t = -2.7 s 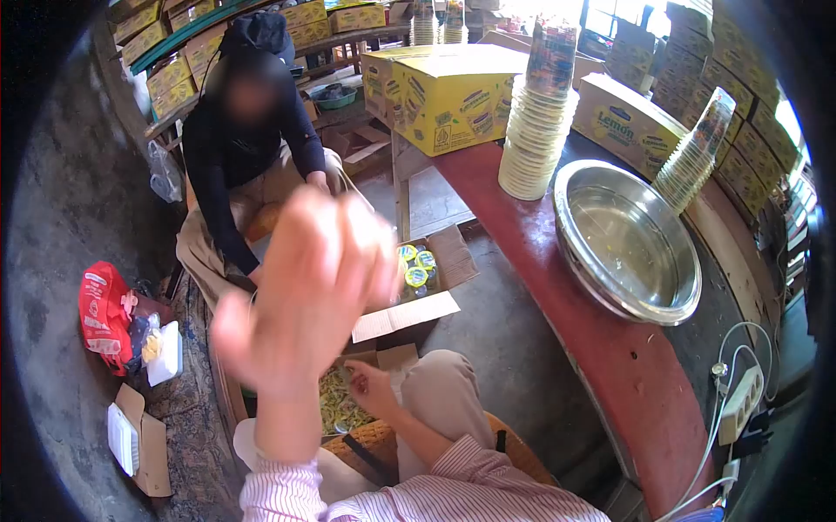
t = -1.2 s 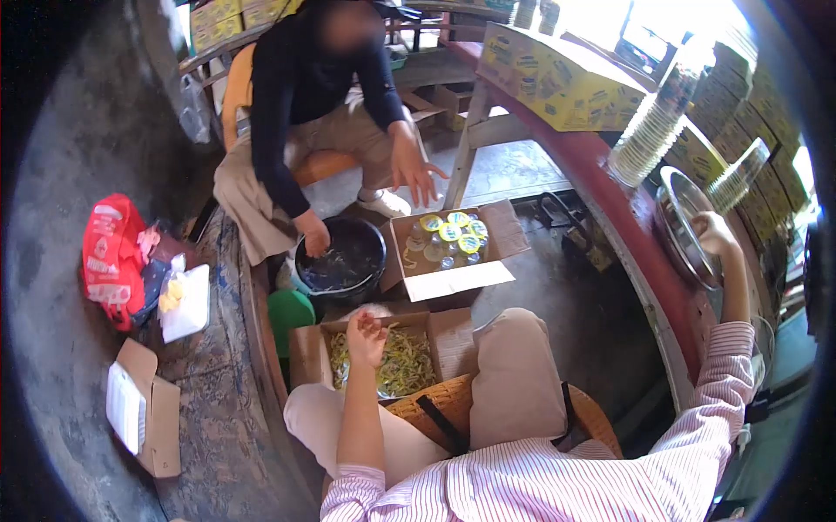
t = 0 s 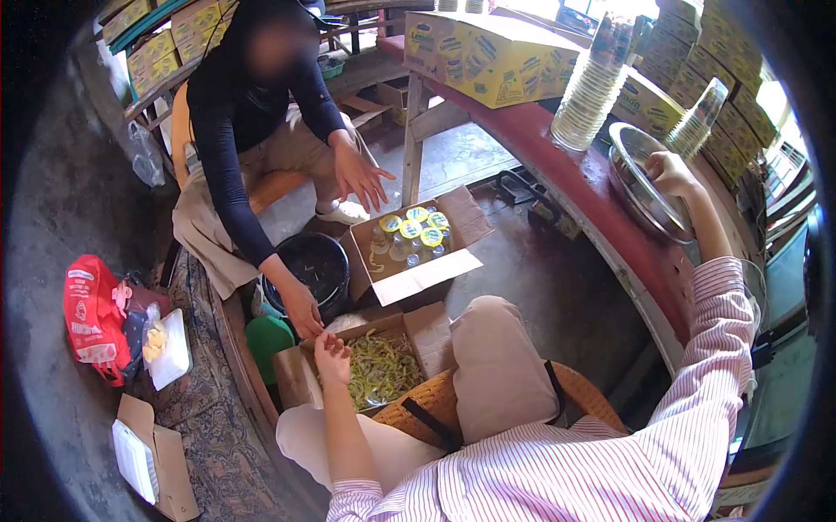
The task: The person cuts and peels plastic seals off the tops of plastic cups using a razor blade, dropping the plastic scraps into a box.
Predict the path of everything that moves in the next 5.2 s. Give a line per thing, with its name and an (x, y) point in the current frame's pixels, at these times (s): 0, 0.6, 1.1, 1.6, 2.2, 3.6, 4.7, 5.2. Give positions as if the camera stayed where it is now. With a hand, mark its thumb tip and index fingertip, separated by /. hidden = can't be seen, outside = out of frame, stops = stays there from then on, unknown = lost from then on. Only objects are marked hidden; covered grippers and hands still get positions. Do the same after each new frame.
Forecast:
plastic cup with yellow lemon seal: hidden hidden hidden hidden hidden (391, 245) (405, 336) (414, 329)
metal razor blade: hidden (673, 142) (675, 153) (632, 95) hidden hidden hidden hidden
left hand: (322, 333)/(325, 335) (321, 330)/(325, 333) (321, 332)/(325, 334) (316, 329)/(320, 331) (328, 325)/(313, 317) (389, 246)/(377, 242) (389, 365)/(384, 349) (416, 359)/(396, 336)
right hand: (655, 185)/(650, 171) (673, 145)/(675, 126) (674, 155)/(674, 131) (649, 106)/(653, 78) (394, 330)/(387, 324) (381, 383)/(378, 380) (410, 335)/(397, 304) (402, 329)/(402, 285)

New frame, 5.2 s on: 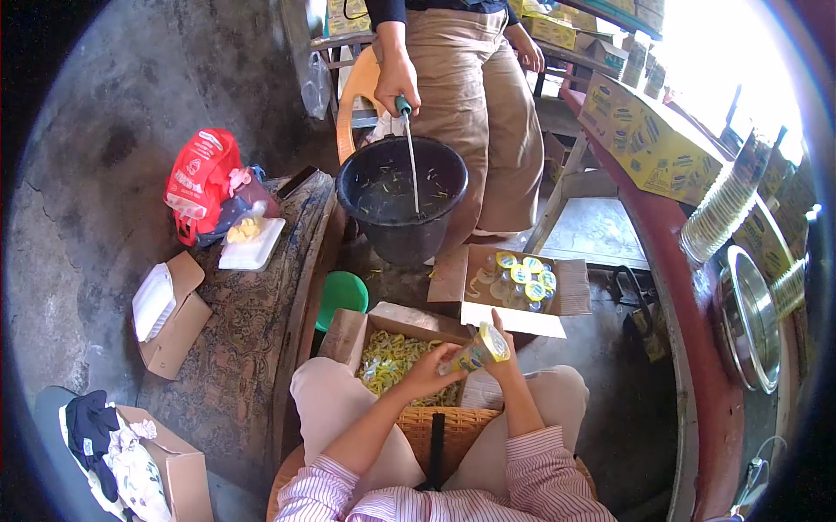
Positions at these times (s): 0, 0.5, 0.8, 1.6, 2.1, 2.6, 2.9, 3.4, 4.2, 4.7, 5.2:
plastic cup with yellow lemon seal: (481, 350) (463, 365) (411, 345) (402, 331) (399, 330) (401, 330) (402, 331) (403, 330) (404, 326) stops
metal razor blade: hidden hidden (456, 343) (415, 324) (396, 326) (394, 324) (393, 325) (396, 325) (434, 310) (402, 310) (397, 313)
left hand: (466, 376)/(461, 348) (470, 383)/(461, 347) (431, 362)/(409, 329) (421, 345)/(401, 316) (420, 344)/(399, 315) (424, 346)/(401, 316) (423, 345)/(401, 315) (426, 343)/(403, 316) (422, 345)/(389, 311) (421, 336)/(383, 311) (423, 337)/(386, 311)
right hand: (470, 345)/(492, 308) (460, 357)/(477, 320) (458, 354)/(461, 332) (427, 329)/(406, 317) (422, 333)/(400, 326) (422, 335)/(401, 325) (421, 333)/(400, 325) (423, 334)/(403, 328) (460, 315)/(442, 308) (419, 318)/(406, 305) (417, 320)/(402, 309)

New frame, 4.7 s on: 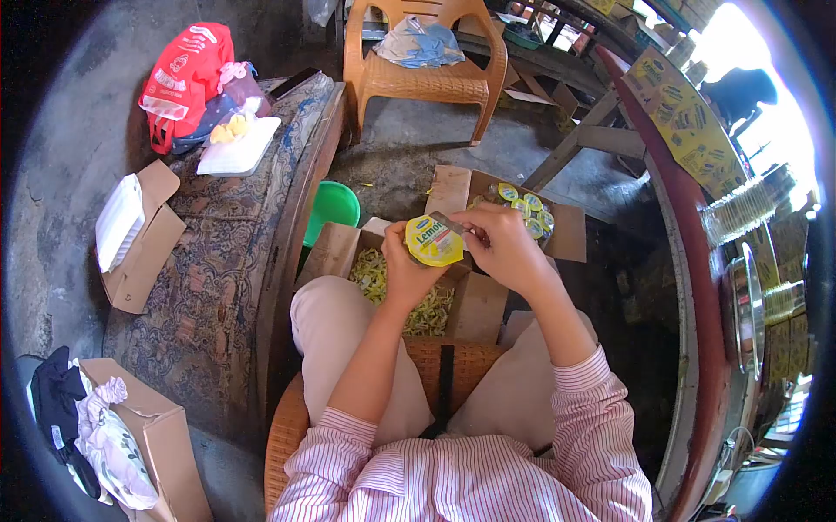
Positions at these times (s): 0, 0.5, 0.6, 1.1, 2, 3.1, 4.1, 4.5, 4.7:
metal razor blade: (449, 223) (441, 227) (441, 227) (443, 229) (447, 234) (453, 244) (489, 258) (498, 258) (513, 257)
left hand: (452, 257)/(411, 224) (453, 258)/(413, 224) (453, 259)/(414, 224) (455, 259)/(415, 225) (456, 257)/(417, 225) (450, 252)/(409, 221) (450, 257)/(411, 227) (460, 264)/(423, 227) (462, 269)/(429, 229)
right hand: (469, 235)/(456, 218) (464, 237)/(447, 223) (464, 237)/(447, 223) (465, 241)/(448, 227) (469, 242)/(449, 233) (475, 250)/(457, 242) (492, 270)/(497, 249) (498, 268)/(506, 249) (512, 259)/(514, 250)

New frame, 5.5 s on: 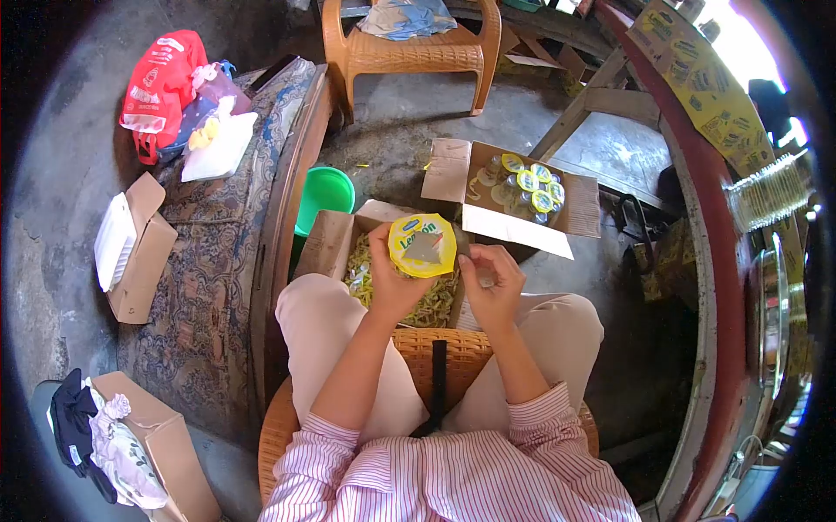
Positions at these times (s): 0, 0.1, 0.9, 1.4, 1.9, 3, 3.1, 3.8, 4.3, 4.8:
plastic cup with yellow lemon seal: (422, 245) (424, 246) (430, 248) (433, 253) (440, 260) (435, 259) (433, 259) (433, 247) stops
metal razor blade: (465, 253) (465, 250) (464, 239) stops
left hand: (446, 267)/(402, 225) (448, 267)/(403, 226) (453, 269)/(408, 229) (455, 275)/(415, 233) (454, 291)/(426, 233) (459, 284)/(428, 232) (458, 281)/(424, 234) (454, 273)/(429, 223) stops

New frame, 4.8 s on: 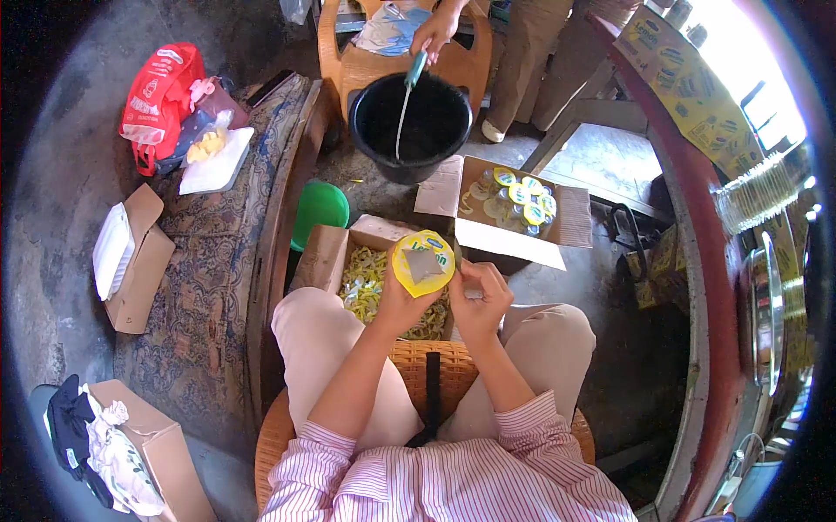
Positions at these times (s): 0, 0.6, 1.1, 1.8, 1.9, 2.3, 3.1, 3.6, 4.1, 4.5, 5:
plastic cup with yellow lemon seal: (423, 262) (425, 267) (427, 269) (422, 269) (422, 269) (424, 270) (419, 266) (425, 272) (425, 273) (424, 271) (425, 280)
left hand: (444, 284)/(421, 243) (445, 293)/(423, 244) (444, 294)/(428, 244) (448, 291)/(424, 244) (448, 291)/(425, 245) (446, 296)/(427, 248) (447, 290)/(420, 241) (446, 297)/(427, 247) (446, 304)/(428, 249) (446, 299)/(426, 246) (444, 312)/(431, 252)

